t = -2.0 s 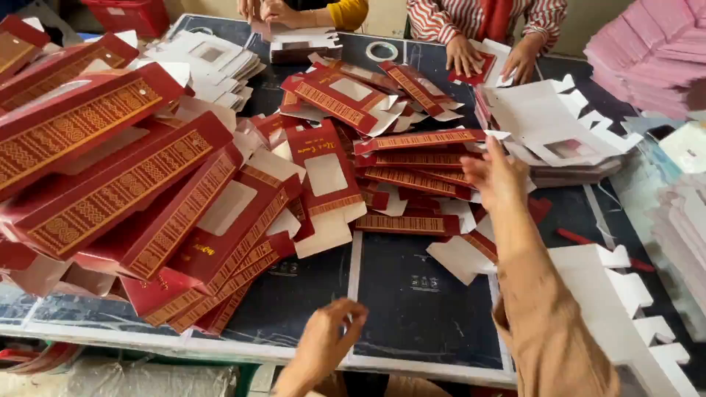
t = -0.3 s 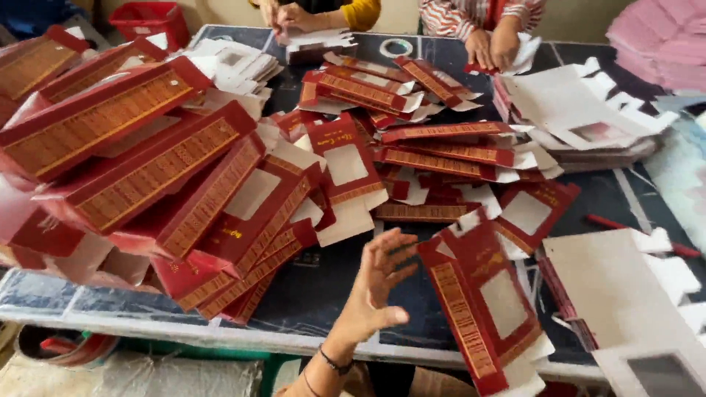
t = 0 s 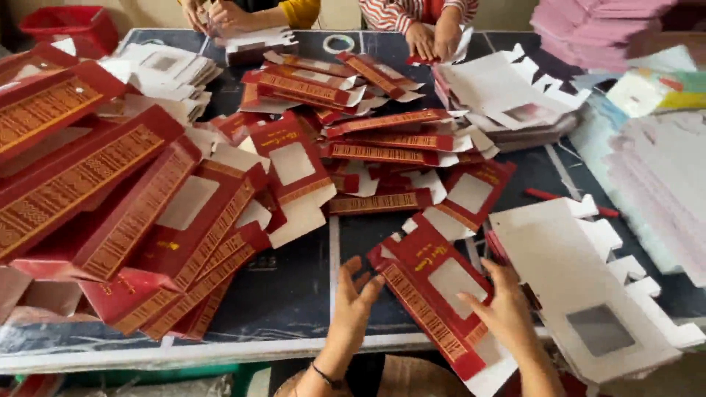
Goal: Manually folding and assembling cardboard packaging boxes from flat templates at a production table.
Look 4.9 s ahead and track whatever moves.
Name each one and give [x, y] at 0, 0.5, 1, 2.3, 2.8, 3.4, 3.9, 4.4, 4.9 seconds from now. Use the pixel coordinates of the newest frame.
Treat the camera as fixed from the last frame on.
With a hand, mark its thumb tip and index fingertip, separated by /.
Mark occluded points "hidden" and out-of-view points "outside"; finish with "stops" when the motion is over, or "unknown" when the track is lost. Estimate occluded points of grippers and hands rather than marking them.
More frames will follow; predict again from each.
red cardboard window box with gold pattern: [441, 296] [460, 305] [388, 312] [377, 320] [386, 314] [381, 304] [375, 302] [361, 282] [356, 283]
left hand: [381, 276]/[364, 258] [457, 384]/[418, 215] [404, 386]/[390, 245] [374, 391]/[376, 278] [387, 378]/[382, 266] [378, 364]/[376, 267] [366, 372]/[373, 299] [378, 323]/[356, 261] [345, 318]/[350, 273]
right hand: [459, 296]/[481, 261] [426, 362]/[438, 301] outside/[441, 270] [386, 348]/[414, 332] [414, 316]/[406, 265] [406, 316]/[392, 263] [413, 293]/[379, 237] [390, 273]/[374, 280] [392, 316]/[385, 320]

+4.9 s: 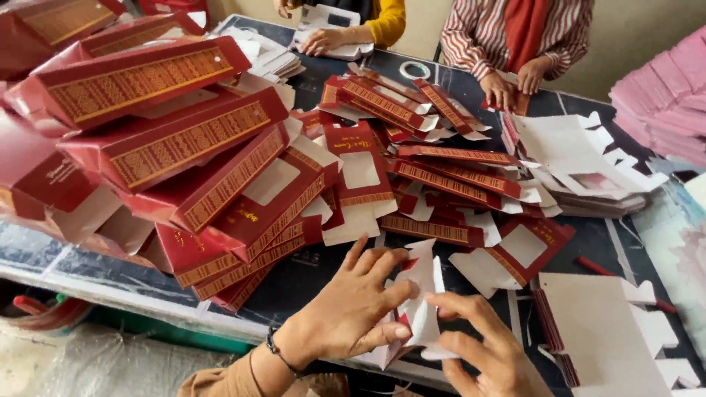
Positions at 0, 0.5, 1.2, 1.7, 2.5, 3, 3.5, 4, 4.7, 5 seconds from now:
red cardboard window box with gold pattern: [417, 303] [432, 319] [434, 317] [435, 323] [449, 334] [451, 342] [449, 343] [459, 343] [456, 335] [454, 339]
left hand: [411, 334]/[410, 292] [430, 330]/[436, 271] [430, 327]/[434, 282] [442, 351]/[435, 317] [443, 344]/[436, 340] [434, 341]/[451, 308] [433, 326]/[454, 320] [443, 312]/[468, 311] [445, 292]/[455, 278] [435, 298]/[451, 295]
right hand: [444, 347]/[437, 348] [464, 359]/[448, 327] [474, 371]/[454, 355] [462, 383]/[456, 384] [472, 346]/[480, 357] [471, 361]/[465, 332] [463, 372]/[466, 337] [471, 356]/[477, 361] [486, 352]/[472, 346] outside/[458, 365]

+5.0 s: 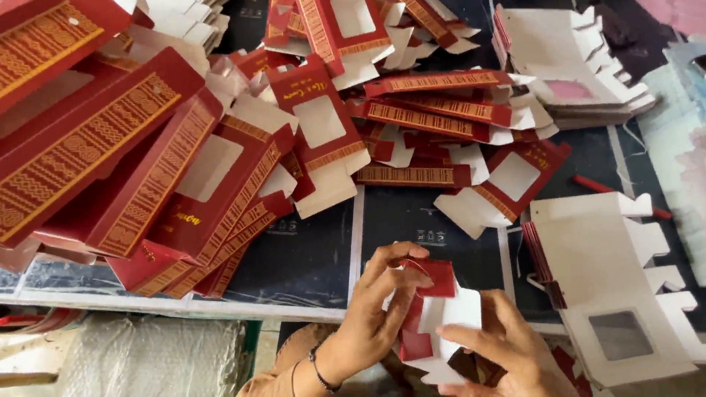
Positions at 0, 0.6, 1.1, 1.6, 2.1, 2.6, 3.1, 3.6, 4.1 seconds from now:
red cardboard window box with gold pattern: [432, 314] [437, 312] [442, 317] stops
left hand: [407, 283]/[424, 276] [430, 340]/[438, 315] [434, 350]/[448, 326] [436, 355]/[455, 336] [443, 364]/[462, 342] [437, 341]/[467, 321] [432, 349]/[461, 336] [437, 332]/[452, 335] [432, 327]/[452, 309]
right hand: [446, 377]/[440, 332] [447, 338]/[462, 355] [458, 341]/[470, 361] [459, 345]/[473, 369] [462, 345]/[461, 344] [452, 350]/[460, 356] [452, 353]/[458, 358] [449, 354]/[457, 362] [447, 350]/[459, 368]

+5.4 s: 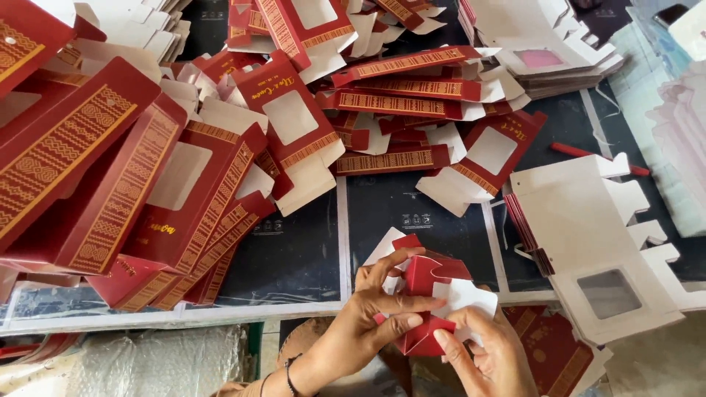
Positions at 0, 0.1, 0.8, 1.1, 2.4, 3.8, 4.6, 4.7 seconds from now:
red cardboard window box with gold pattern: [428, 300] [429, 299] [426, 309] [422, 319] [431, 313] [438, 308] [439, 316] [438, 317]
left hand: [418, 314]/[442, 301] [419, 315]/[442, 303] [418, 327]/[425, 315] [415, 338]/[414, 325] [434, 315]/[420, 306] [431, 313]/[429, 300] [438, 320]/[439, 299] [440, 320]/[441, 296]
right hand: [437, 333]/[444, 338] [439, 332]/[449, 341] [470, 311]/[472, 310] [461, 339]/[477, 344] [470, 326]/[451, 297] [470, 314]/[464, 309] [463, 318]/[454, 317] [462, 318]/[454, 317]

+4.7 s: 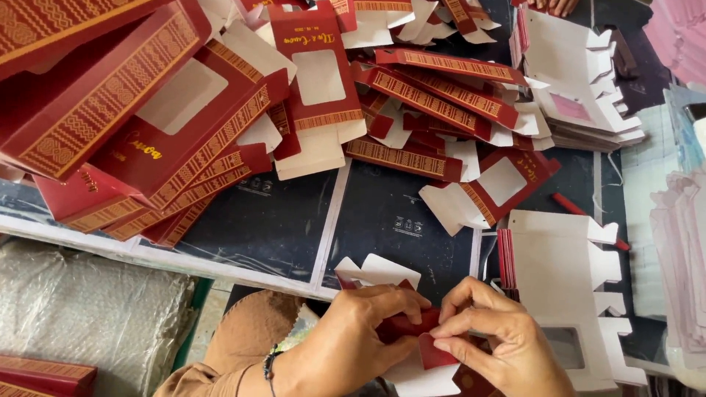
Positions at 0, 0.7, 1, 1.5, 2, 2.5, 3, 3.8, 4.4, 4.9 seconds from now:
red cardboard window box with gold pattern: [415, 333] [416, 330] [417, 331] [417, 329] [423, 325] [424, 298] [440, 279] [425, 275] [430, 279] [445, 295]
left hand: [416, 337]/[426, 313] [419, 333]/[427, 311] [421, 333]/[427, 311] [420, 330]/[426, 309] [420, 329]/[418, 309] [416, 315]/[423, 289] [412, 280]/[405, 267] [414, 279]/[425, 249] [422, 277]/[429, 246] [447, 276]/[477, 259]
right hand: [437, 341]/[430, 337] [442, 340]/[432, 330] [449, 339]/[431, 334] [443, 338]/[430, 324] [479, 359]/[464, 320] [456, 325]/[459, 283] [471, 256]/[463, 204] [449, 284]/[453, 275] [453, 287]/[460, 300] [449, 295]/[454, 290]

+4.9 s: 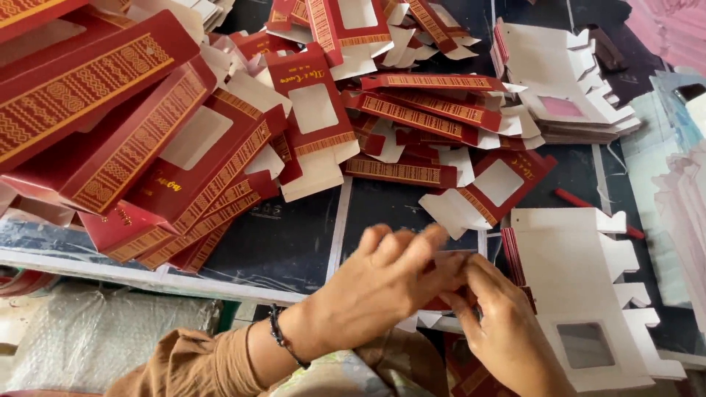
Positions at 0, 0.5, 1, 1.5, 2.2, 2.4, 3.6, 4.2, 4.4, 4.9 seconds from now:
red cardboard window box with gold pattern: [439, 289] [415, 285] [417, 289] [423, 287] [416, 293] [416, 293] [411, 284] [413, 289] stops
left hand: [435, 268]/[459, 249] [426, 240]/[426, 243] [409, 257]/[427, 271] [424, 268]/[427, 269] [435, 266]/[428, 273] [434, 263]/[426, 270] [417, 266]/[410, 270] [422, 279]/[416, 278] [420, 280]/[416, 280] [417, 276]/[410, 278]
right hand: [447, 291]/[451, 285] [443, 295]/[450, 305] [443, 295]/[454, 304] [445, 305]/[446, 301] [436, 293]/[442, 302] [437, 291]/[443, 301] [430, 293]/[435, 305] [426, 297]/[435, 307] [425, 297]/[435, 307] [434, 303]/[440, 311]

